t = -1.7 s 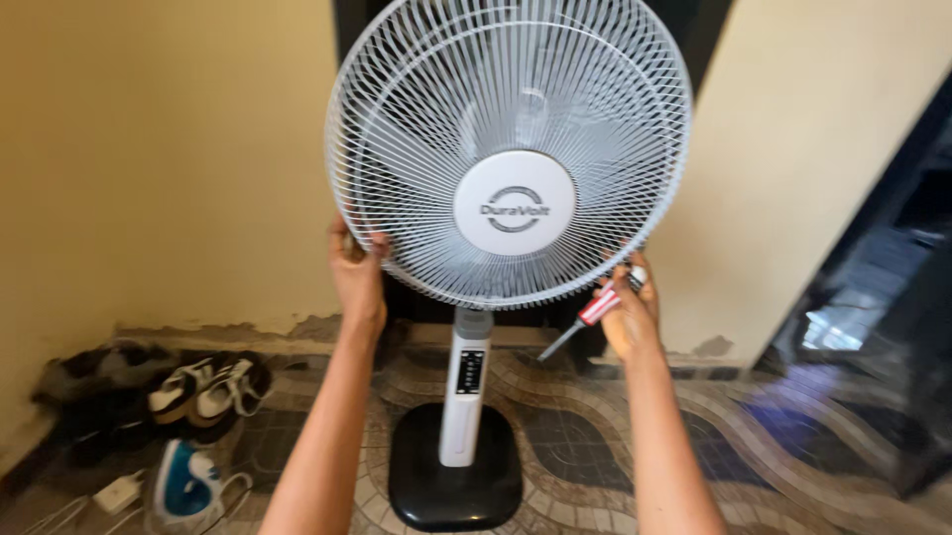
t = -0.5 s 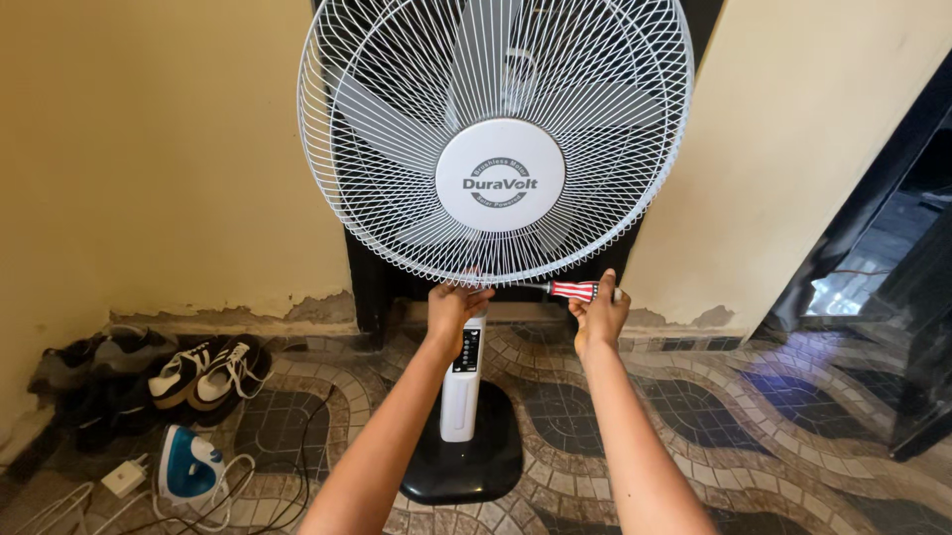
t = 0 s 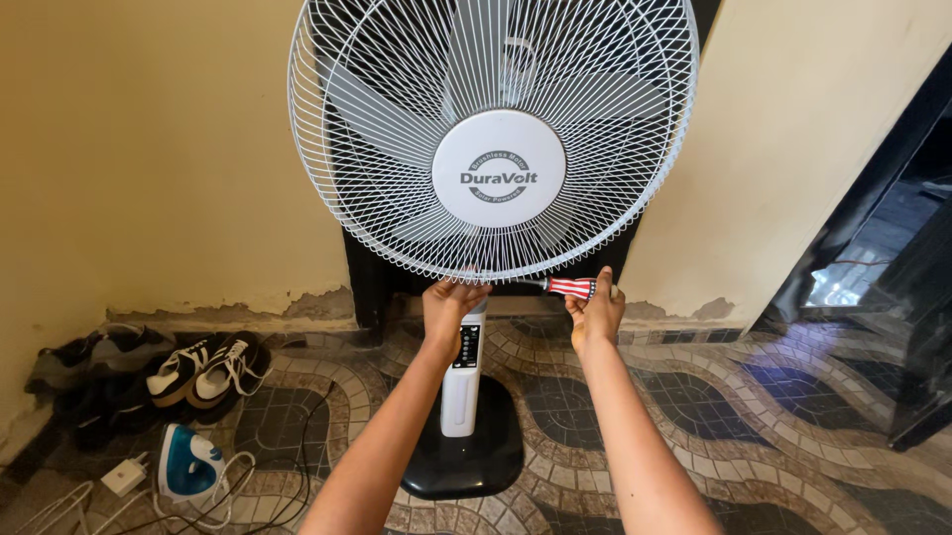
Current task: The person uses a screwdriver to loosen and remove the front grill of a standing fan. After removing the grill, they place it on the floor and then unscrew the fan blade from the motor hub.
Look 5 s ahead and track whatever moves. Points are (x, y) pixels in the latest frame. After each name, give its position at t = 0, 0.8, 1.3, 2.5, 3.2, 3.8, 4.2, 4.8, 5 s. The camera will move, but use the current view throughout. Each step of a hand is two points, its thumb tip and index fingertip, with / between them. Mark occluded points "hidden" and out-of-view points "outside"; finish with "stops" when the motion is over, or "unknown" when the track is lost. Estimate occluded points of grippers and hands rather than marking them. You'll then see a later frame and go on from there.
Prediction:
flag-patterned screwdriver: (562, 285) (558, 279) (565, 275) (558, 291) (559, 288) (555, 293) (570, 293) (627, 259) (628, 258)
left hand: (469, 281)/(478, 274) (472, 282)/(481, 281) (471, 281)/(481, 282) (470, 282)/(477, 278) (468, 281)/(476, 282) (468, 282)/(476, 282) (458, 300)/(451, 273) (354, 215)/(348, 214) (354, 216)/(347, 214)
right hand: (608, 269)/(599, 281) (597, 261)/(588, 277) (596, 270)/(592, 263) (594, 276)/(580, 282) (588, 278)/(580, 280) (565, 301)/(576, 287) (583, 309)/(585, 285) (601, 251)/(608, 236) (601, 251)/(607, 238)

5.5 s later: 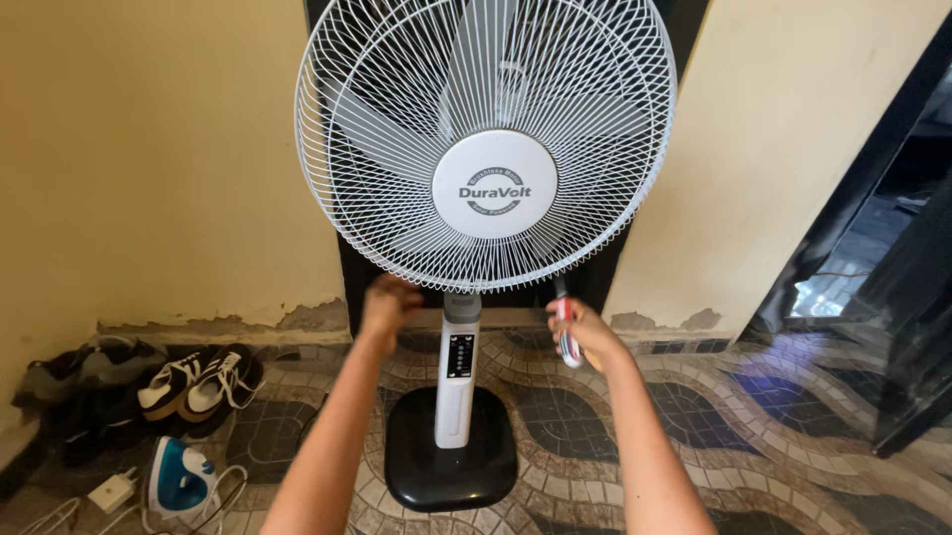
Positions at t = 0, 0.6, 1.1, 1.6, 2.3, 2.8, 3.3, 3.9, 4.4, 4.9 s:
flag-patterned screwdriver: (564, 312) (538, 306) (543, 296) stops
left hand: (402, 286)/(409, 276) (462, 295)/(471, 294) (460, 296)/(468, 297) (462, 296)/(469, 298) (462, 297)/(470, 299) (460, 297)/(468, 300) (462, 296)/(469, 302) (458, 297)/(466, 304) (459, 298)/(472, 300) (464, 296)/(465, 292)
right hand: (552, 323)/(548, 307) (542, 319)/(533, 298) (544, 305)/(556, 282) (563, 281)/(565, 292) (595, 278)/(587, 270) (597, 285)/(590, 273) (595, 287)/(595, 280) stops

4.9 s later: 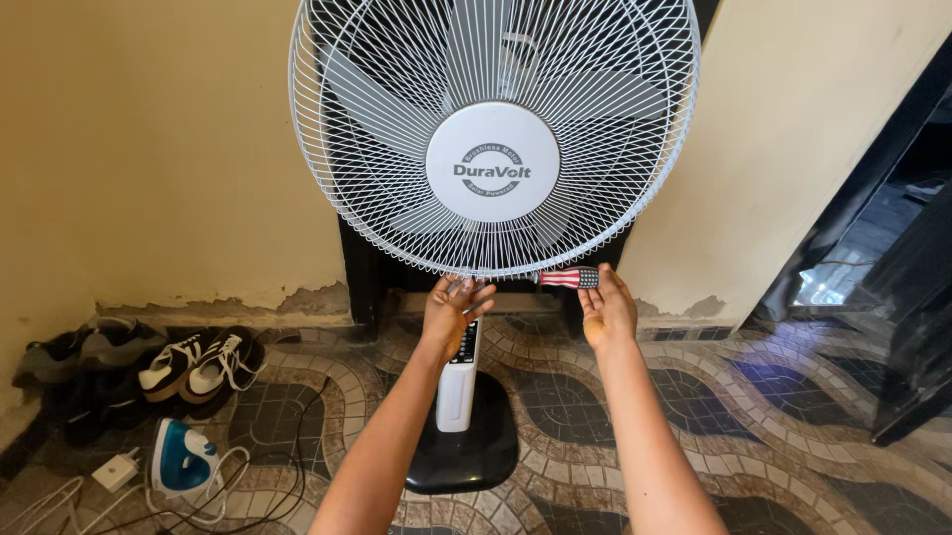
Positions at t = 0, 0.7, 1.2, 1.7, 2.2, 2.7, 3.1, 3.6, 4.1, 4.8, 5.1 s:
flag-patterned screwdriver: (555, 276) (556, 278) (556, 282) (555, 284) (555, 280) (555, 279) (556, 289) (567, 274) (617, 299) (608, 290) (605, 291)
left hand: (469, 281)/(471, 277) (472, 286)/(469, 285) (472, 284)/(470, 286) (471, 284)/(470, 285) (470, 284)/(469, 286) (470, 284)/(468, 285) (470, 285)/(469, 286) (462, 297)/(467, 287) (300, 227)/(321, 203) (365, 189)/(304, 165) (361, 191)/(303, 169)
right hand: (605, 273)/(604, 267) (602, 277)/(605, 269) (601, 281)/(605, 271) (599, 279)/(591, 271) (602, 275)/(590, 275) (599, 282)/(592, 262) (594, 271)/(583, 282) (608, 265)/(610, 253) (667, 256)/(664, 253) (623, 232)/(634, 220) (621, 229)/(633, 217)

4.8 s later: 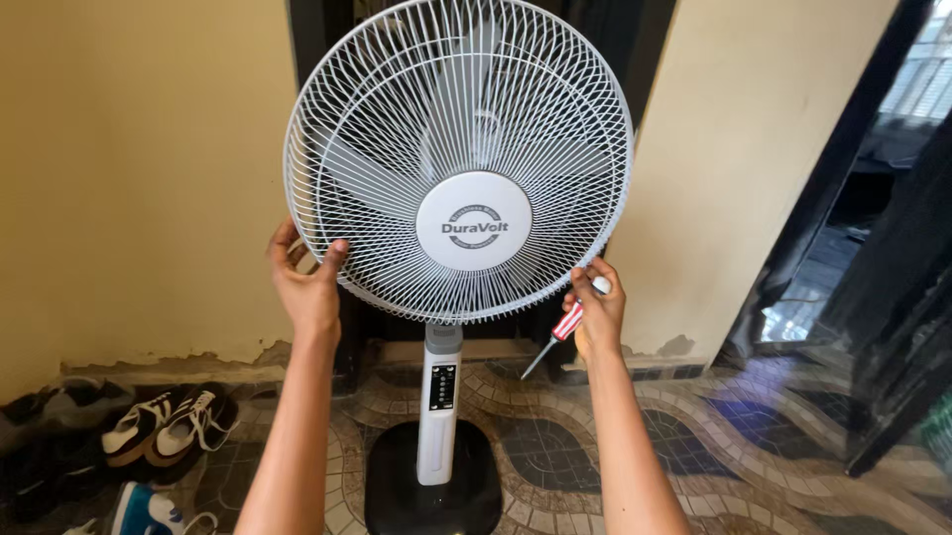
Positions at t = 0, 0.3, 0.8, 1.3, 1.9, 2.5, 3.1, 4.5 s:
flag-patterned screwdriver: (567, 322) (565, 323) (559, 326) (570, 337) (644, 401) (666, 444) (696, 435) outside
white DuraVolt front grill: (467, 193) (469, 193) (463, 221) (460, 258) (527, 322) (555, 398) (568, 415) (573, 495)
left hand: (350, 239)/(296, 220) (347, 241)/(295, 223) (349, 246)/(307, 239) (320, 259)/(304, 247) (400, 348)/(395, 300) (426, 404)/(425, 391) (441, 410)/(453, 403) (488, 478)/(485, 470)
right hand: (575, 271)/(586, 260) (574, 269)/(584, 258) (568, 273)/(587, 257) (572, 289)/(588, 266) (630, 360)/(626, 338) (666, 367)/(651, 356) (695, 390)/(678, 381) (672, 509)/(677, 503)

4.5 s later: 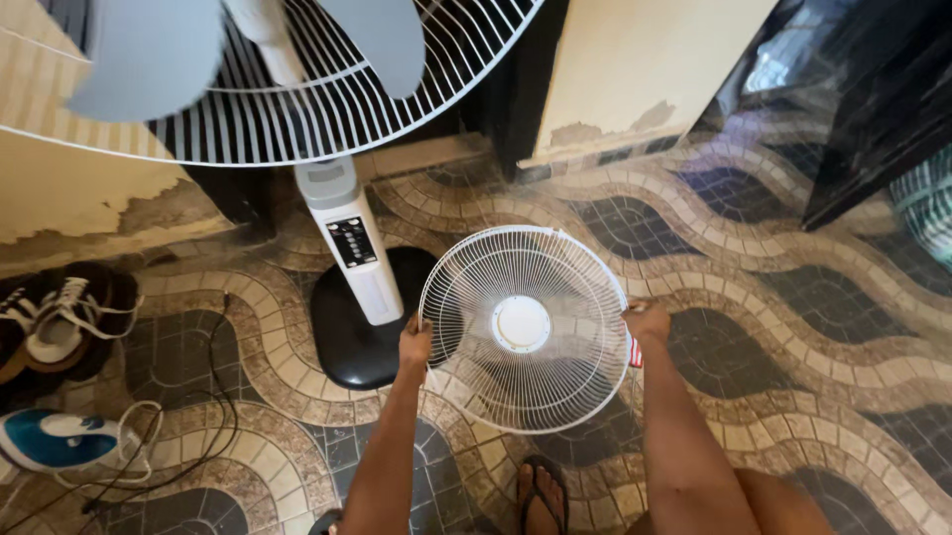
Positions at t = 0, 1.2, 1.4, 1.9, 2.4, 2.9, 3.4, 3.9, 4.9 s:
flag-patterned screwdriver: (635, 352) (620, 370) (619, 369) (606, 280) (529, 302) (444, 388) (430, 418) hidden hidden
white DuraVolt front grill: (522, 325) (543, 301) (543, 300) (550, 289) (472, 375) stops
left hand: (430, 321)/(426, 311) (466, 320)/(445, 307) (469, 320)/(442, 306) (467, 303)/(438, 284) (407, 316)/(398, 304) (365, 344)/(359, 335) (377, 346)/(373, 338) (345, 325)/(343, 312) outside
right hand: (626, 312)/(631, 306) (617, 332)/(627, 326) (613, 334)/(626, 327) (620, 292)/(623, 281) (569, 274)/(552, 277) (458, 379)/(458, 378) (439, 427)/(443, 413) (409, 379)/(408, 367) outside

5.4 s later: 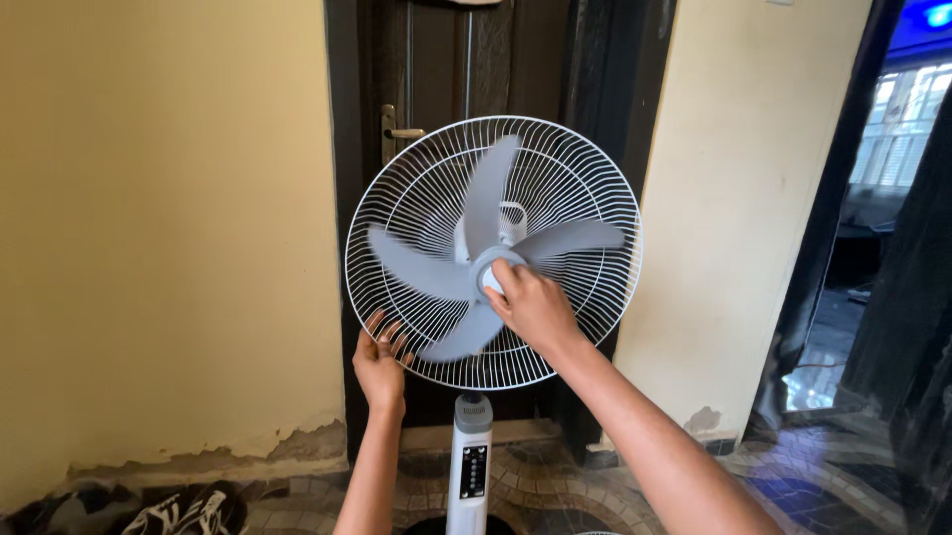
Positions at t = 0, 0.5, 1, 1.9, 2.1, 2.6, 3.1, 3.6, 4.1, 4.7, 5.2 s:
grey five-blade fan propeller: (491, 267) (498, 268) (498, 270) stops
left hand: (383, 338)/(380, 314) (435, 322)/(414, 286) (460, 342)/(439, 317) (438, 335)/(447, 323) stops
right hand: (487, 291)/(501, 273) (495, 298)/(505, 280) (492, 298)/(515, 275) (493, 301)/(499, 288) (497, 299)/(502, 289) (496, 292)/(509, 274) (495, 298)/(505, 278) (500, 296)/(509, 284) (516, 296)/(493, 280) (512, 307)/(504, 287) (498, 299)/(509, 282)

